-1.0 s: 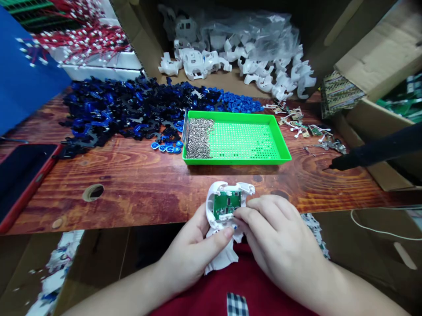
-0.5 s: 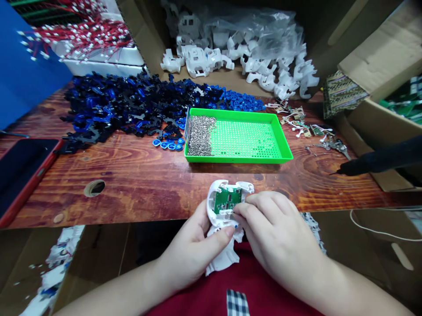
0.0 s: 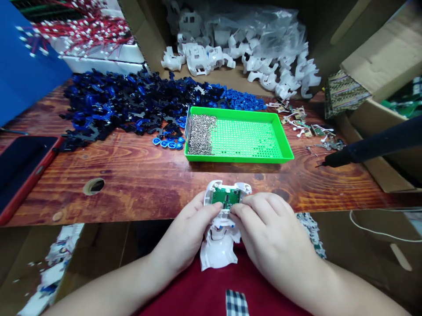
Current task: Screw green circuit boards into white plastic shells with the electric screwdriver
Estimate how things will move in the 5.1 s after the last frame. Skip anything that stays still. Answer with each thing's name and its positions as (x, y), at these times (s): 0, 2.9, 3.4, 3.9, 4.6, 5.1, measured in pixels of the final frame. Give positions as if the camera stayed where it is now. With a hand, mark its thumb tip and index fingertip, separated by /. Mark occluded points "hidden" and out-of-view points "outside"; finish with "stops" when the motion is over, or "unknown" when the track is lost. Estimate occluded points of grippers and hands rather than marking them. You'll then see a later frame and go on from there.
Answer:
white plastic shell with green circuit board: (223, 223) (215, 205) (239, 156) (211, 116) (208, 114) (216, 115)
left hand: (223, 202)/(230, 192) (215, 217)/(212, 192) (247, 144)/(245, 137) (216, 111)/(215, 106) (209, 94)/(215, 97) (212, 98)/(219, 100)

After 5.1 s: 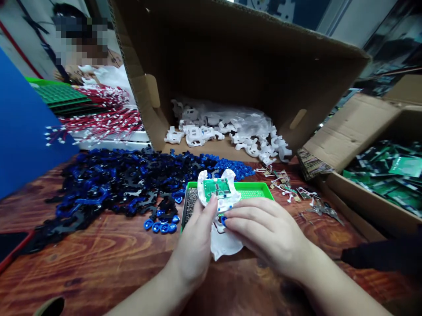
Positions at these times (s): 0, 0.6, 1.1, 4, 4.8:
white plastic shell with green circuit board: (220, 211) (228, 216) (231, 211) (236, 219) (236, 219)
small blue plastic lens: (223, 220) (226, 225) (224, 219) hidden (233, 221)
small green circuit board with wire: hidden hidden hidden (237, 201) (250, 184)
left hand: (216, 196)/(220, 188) (239, 227)/(225, 193) (240, 222)/(235, 208) unknown
right hand: (236, 242)/(227, 231) (242, 234)/(235, 231) (285, 181)/(280, 180) (247, 223)/(235, 212) (260, 200)/(257, 187)

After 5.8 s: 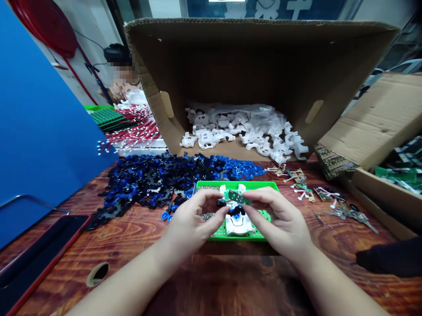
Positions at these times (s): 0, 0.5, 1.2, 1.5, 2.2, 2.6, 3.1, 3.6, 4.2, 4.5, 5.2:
white plastic shell with green circuit board: (237, 219) (237, 219) (237, 219) (237, 219) (237, 219) (237, 219) (233, 210) (234, 198) (237, 208) (233, 207) (233, 205)
small blue plastic lens: (237, 217) (237, 217) (237, 217) (237, 217) hidden hidden (234, 217) (232, 204) (237, 217) (234, 215) hidden
small green circuit board with wire: (235, 197) (229, 197) (227, 199) (226, 198) (224, 198) (231, 195) (241, 192) (246, 181) (255, 180) (244, 199) (234, 216)
dark blue plastic visor piece: (232, 207) (226, 205) (227, 208) (226, 206) (224, 206) (231, 203) (239, 188) (244, 184) (250, 184) (245, 207) (236, 221)
left hand: (225, 210)/(224, 204) (224, 207)/(223, 202) (228, 208)/(226, 199) (227, 206)/(225, 199) (222, 201)/(218, 197) (226, 201)/(223, 194) (239, 229)/(226, 218) (239, 228)/(229, 200) (249, 238)/(242, 201) (244, 239)/(238, 197) (241, 219)/(234, 187)
right hand: (249, 213)/(245, 198) (241, 214)/(236, 201) (236, 211)/(234, 202) (234, 212)/(232, 204) (227, 216)/(228, 197) (233, 210)/(237, 192) (246, 190)/(244, 188) (251, 189)/(251, 179) (255, 200)/(260, 179) (250, 220)/(247, 195) (251, 235)/(238, 217)

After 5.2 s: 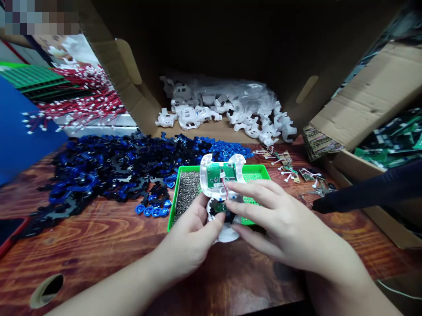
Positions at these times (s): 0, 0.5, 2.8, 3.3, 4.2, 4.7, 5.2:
white plastic shell with green circuit board: (222, 195) (215, 183) (232, 223) (225, 294) (226, 293) (235, 296) (229, 291)
dark electric screwdriver: (376, 192) (376, 192) (376, 192) (376, 192) (376, 192) outside (345, 157)
small green circuit board with wire: (223, 207) (217, 194) (233, 232) (233, 299) (226, 302) (234, 302) (230, 300)
dark blue plastic visor piece: (226, 213) (218, 200) (234, 239) (232, 264) (227, 312) (237, 312) (232, 309)
left hand: (231, 211)/(223, 173) (221, 200)/(214, 172) (250, 241)/(236, 200) (239, 302)/(232, 259) outside/(235, 275) outside/(247, 278) (248, 312)/(245, 285)
right hand: (243, 227)/(228, 208) (233, 195)/(235, 184) (328, 262)/(332, 249) (260, 280)/(247, 268) outside (404, 204)/(404, 183) (307, 164)/(304, 161)

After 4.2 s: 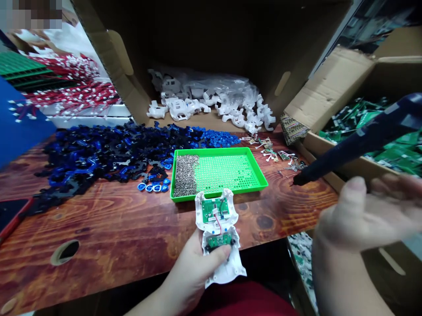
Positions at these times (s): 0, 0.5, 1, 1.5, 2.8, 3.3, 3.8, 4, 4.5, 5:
dark electric screwdriver: (359, 142) (347, 146) (295, 124) (293, 123) (296, 165) (316, 165) (293, 126) (290, 126) (292, 129) (297, 215)
left hand: (233, 246)/(226, 226) (238, 242)/(235, 226) (235, 236)/(233, 230) (232, 237)/(232, 227) (232, 237)/(223, 213) (236, 244)/(234, 231) (238, 247)/(234, 228) (236, 245)/(233, 227) (237, 246)/(233, 226) (237, 244)/(231, 220)
right hand: (338, 187)/(413, 179) (321, 145)/(323, 134) (272, 133)/(272, 133) (268, 134)/(270, 135) (272, 168)/(274, 164) (312, 162)/(295, 152) (267, 137)/(267, 135) (264, 136)/(264, 135) (267, 137)/(268, 136) (341, 206)/(289, 201)

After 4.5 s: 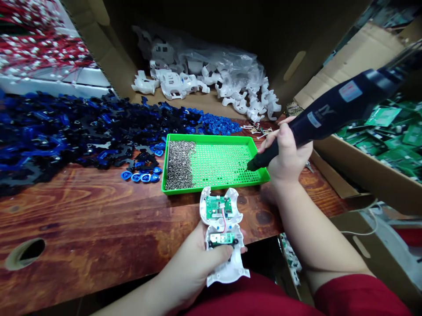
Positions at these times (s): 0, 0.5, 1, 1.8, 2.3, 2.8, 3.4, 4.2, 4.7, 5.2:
dark electric screwdriver: (320, 118) (347, 245) (334, 239) (354, 135) (305, 108) (301, 109) (358, 239) (356, 243) (319, 103) (307, 107)
left hand: (239, 248)/(233, 224) (239, 246)/(231, 217) (237, 247)/(231, 217) (238, 246)/(231, 221) (235, 244)/(230, 218) (234, 244)/(230, 220) (236, 248)/(230, 220) (236, 244)/(227, 213) (243, 254)/(237, 225) (240, 254)/(234, 227)

